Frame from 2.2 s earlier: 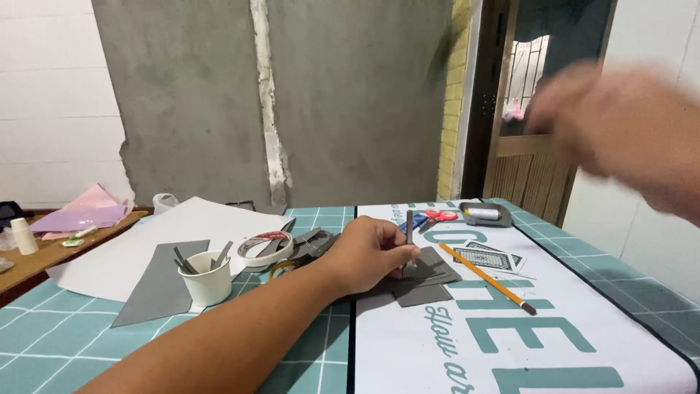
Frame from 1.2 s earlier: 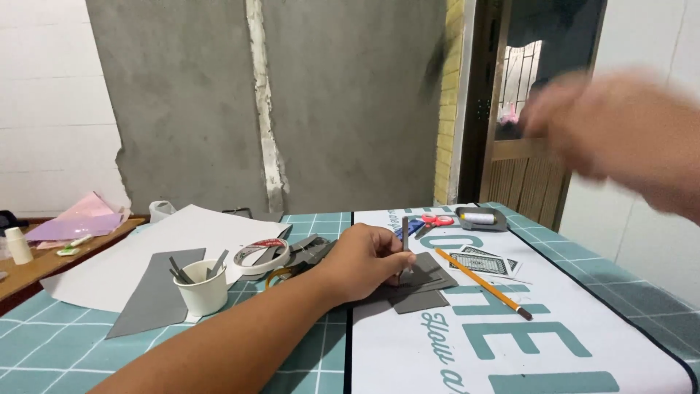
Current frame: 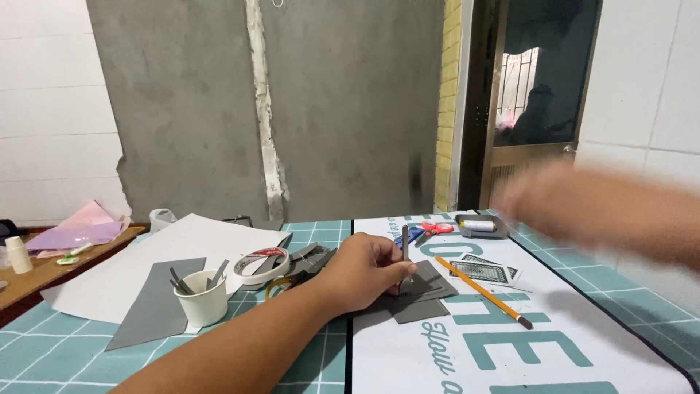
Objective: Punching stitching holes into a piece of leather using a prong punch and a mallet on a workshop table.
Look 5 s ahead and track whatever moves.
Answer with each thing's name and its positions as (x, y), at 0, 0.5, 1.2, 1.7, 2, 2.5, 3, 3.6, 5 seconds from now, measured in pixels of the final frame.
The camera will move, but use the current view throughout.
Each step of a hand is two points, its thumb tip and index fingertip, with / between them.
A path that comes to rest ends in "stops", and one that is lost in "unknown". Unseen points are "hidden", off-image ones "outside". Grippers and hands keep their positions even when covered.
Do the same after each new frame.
metal prong punch: (405, 256) (406, 255) (398, 243) (391, 231) (387, 229) (381, 223) (380, 219) (386, 220) (408, 271)
small black mallet: (459, 188) (458, 184) (442, 236) (453, 267) (458, 269) stops
long gray leather piece with pocket: (416, 287) (417, 286) (412, 279) (405, 270) (397, 269) (381, 270) (383, 268) (377, 275) (392, 305)
left hand: (413, 264)/(388, 274) (414, 264)/(391, 275) (405, 252)/(404, 261) (397, 234)/(399, 244) (396, 231)/(395, 244) (391, 220)/(386, 240) (385, 214)/(384, 234) (393, 217)/(393, 235) (399, 301)/(399, 293)
right hand: (529, 189)/(533, 226) (507, 183)/(519, 227) (465, 238)/(473, 269) (460, 267)/(479, 286) (433, 278)/(439, 272) (446, 314)/(446, 315) (442, 264)/(469, 270) (445, 252)/(465, 260) (402, 251)/(399, 258)

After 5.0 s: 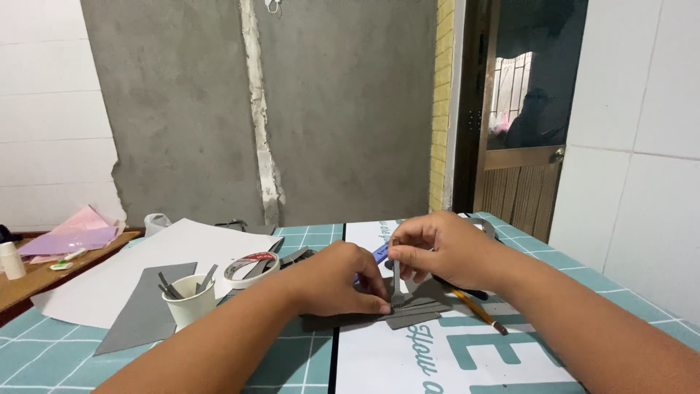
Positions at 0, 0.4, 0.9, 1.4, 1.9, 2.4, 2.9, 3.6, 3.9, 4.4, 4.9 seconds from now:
metal prong punch: (396, 275) (395, 271) (401, 261) (401, 258) (397, 254) (392, 249) (395, 249) (393, 256) (395, 252) stops
small black mallet: (463, 289) (463, 289) (463, 289) (463, 289) (443, 252) (433, 214) (441, 187) (432, 230) (429, 187) (438, 200) (439, 198)
long gray leather piece with pocket: (381, 309) (368, 307) (371, 300) (388, 294) (390, 291) (392, 287) (399, 284) stops
left hand: (387, 305)/(387, 296) (382, 264)/(391, 265) (396, 260)/(395, 248) (400, 264)/(401, 258) (397, 264)/(396, 257) (394, 258)/(392, 256) (398, 256)/(396, 267) (399, 261)/(394, 269) stops
right hand: (390, 255)/(388, 262) (392, 266)/(388, 266) (400, 262)/(393, 261) (438, 264)/(430, 264) (459, 259)/(459, 262) (459, 218)/(456, 238) (473, 206)/(479, 233) (464, 200)/(472, 228) (475, 184)/(480, 207) (486, 183)/(484, 213) (481, 194)/(478, 212)

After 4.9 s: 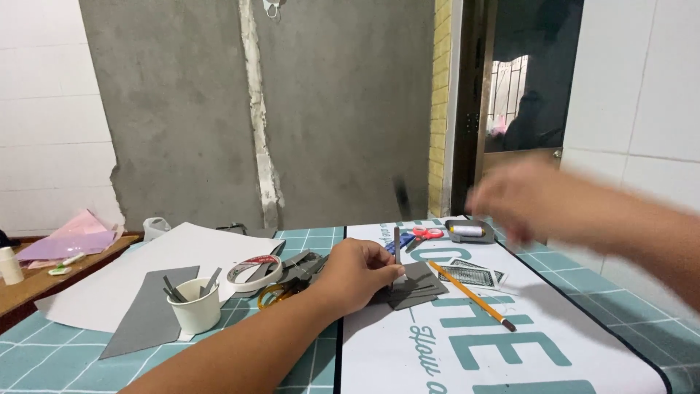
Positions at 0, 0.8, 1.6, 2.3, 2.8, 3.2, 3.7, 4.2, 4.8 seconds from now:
metal prong punch: (397, 254) (398, 254) (399, 255) (408, 256) (420, 234) (438, 224) hidden hidden (434, 198)
small black mallet: (443, 201) (521, 116) (451, 269) (473, 287) stops
long gray leather piece with pocket: (401, 290) (403, 289) (400, 290) (392, 286) (393, 265) (415, 249) (424, 237) (424, 238) (406, 235)
left hand: (403, 267)/(393, 276) (402, 265)/(389, 276) (398, 272)/(397, 271) (389, 297)/(387, 260) (391, 281)/(394, 233) (386, 246)/(398, 208) (426, 286)/(427, 215) (425, 297)/(444, 224) (387, 219)/(392, 218)
right hand: (483, 198)/(480, 216) (515, 155)/(501, 160) (466, 270)/(485, 278) (406, 242)/(400, 257) (427, 207)/(418, 227) (443, 203)/(432, 219) (446, 197)/(442, 223) (446, 194)/(440, 214) (428, 192)/(430, 198)

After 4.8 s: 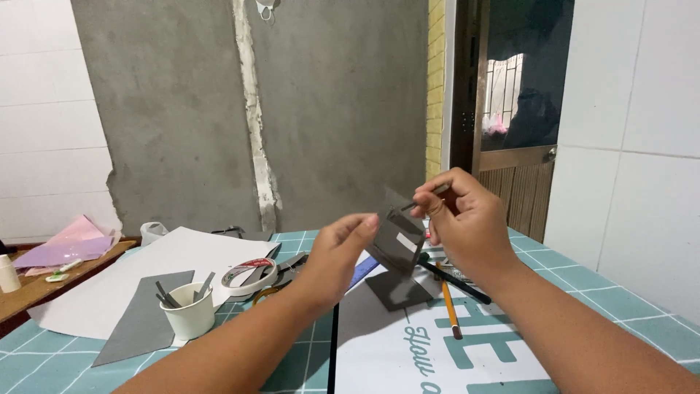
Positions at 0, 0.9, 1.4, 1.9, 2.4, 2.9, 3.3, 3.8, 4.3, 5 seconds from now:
metal prong punch: (424, 197) (416, 206) (433, 190) (420, 205) (409, 216) (400, 230) (406, 238) (430, 222) (421, 233) (415, 239)
long gray leather piece with pocket: (397, 235) (377, 226) (376, 200) (408, 241) (354, 205) (355, 211) (359, 214) (372, 222) (373, 240) (373, 240)
left hand: (378, 219)/(384, 219) (361, 211)/(367, 208) (332, 200)/(380, 214) (380, 228)/(382, 222) (383, 230)/(380, 234) (375, 226)/(375, 232) (375, 226)/(375, 241) (283, 177)/(360, 201) (373, 233)/(377, 229) (364, 223)/(376, 227)
right hand: (417, 192)/(420, 197) (403, 205)/(405, 204) (418, 192)/(416, 187) (406, 205)/(410, 207) (392, 217)/(395, 216) (386, 229)/(386, 229) (389, 236)/(402, 247) (410, 225)/(428, 246) (399, 228)/(415, 245) (395, 233)/(411, 248)

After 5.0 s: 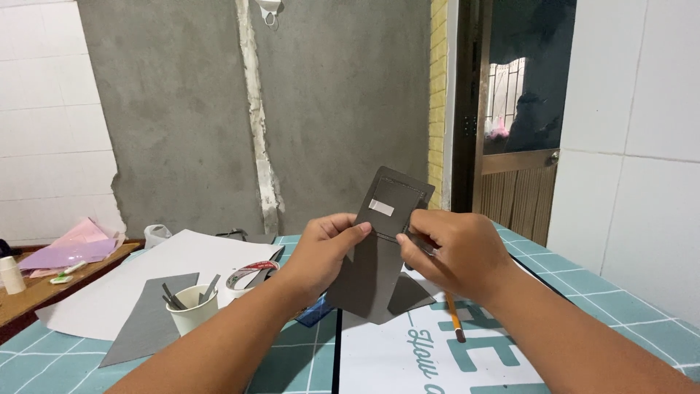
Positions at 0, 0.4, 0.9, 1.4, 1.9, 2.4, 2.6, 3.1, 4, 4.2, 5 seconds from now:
metal prong punch: (419, 242) (414, 252) (406, 265) (414, 245) (416, 238) (418, 240) (415, 249) (423, 219) (401, 252) stops
long gray leather piece with pocket: (377, 243) (372, 249) (371, 255) (380, 255) (387, 253) (391, 254) (389, 260) (369, 254) (372, 276) stops
left hand: (368, 225)/(380, 230) (365, 218)/(377, 223) (357, 212)/(367, 216) (365, 219)/(370, 210) (378, 240)/(378, 213) (374, 241)/(378, 216) (386, 247)/(388, 226) (324, 200)/(374, 211) (385, 251)/(382, 260) (383, 264)/(377, 264) (387, 259)/(378, 260)
right hand: (399, 236)/(415, 250) (394, 242)/(415, 257) (391, 250)/(409, 259) (397, 241)/(416, 255) (400, 233)/(418, 246) (399, 237)/(417, 246) (395, 242)/(411, 250) (403, 223)/(422, 248) (392, 249)/(410, 267) (390, 253)/(408, 267) (390, 252)/(398, 260)

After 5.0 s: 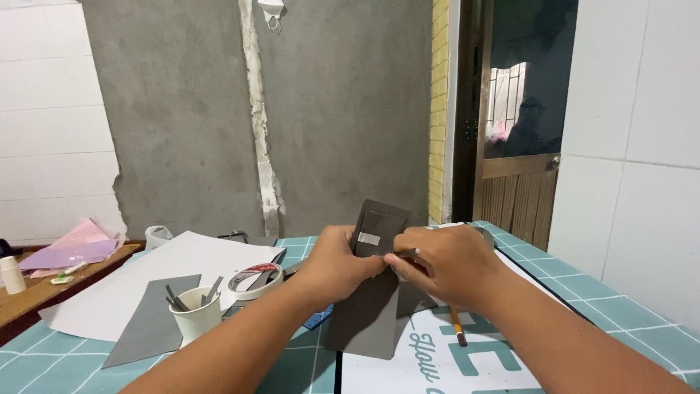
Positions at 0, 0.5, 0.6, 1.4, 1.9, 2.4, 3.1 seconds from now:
metal prong punch: (405, 254) (450, 210) (436, 212) (430, 294) stops
long gray leather piece with pocket: (371, 280) (360, 283) (362, 278) (369, 270) (379, 277) (380, 276) (386, 275)
left hand: (389, 261)/(380, 262) (370, 269)/(368, 268) (375, 263)/(373, 261) (385, 252)/(380, 243) (394, 256)/(388, 245) (389, 250)/(386, 245) (391, 237)/(391, 243)
right hand: (393, 253)/(400, 262) (418, 219)/(432, 251) (424, 224)/(439, 255) (413, 242)/(415, 246) (405, 238)/(411, 248) (407, 239)/(413, 246) (404, 239)/(407, 243)

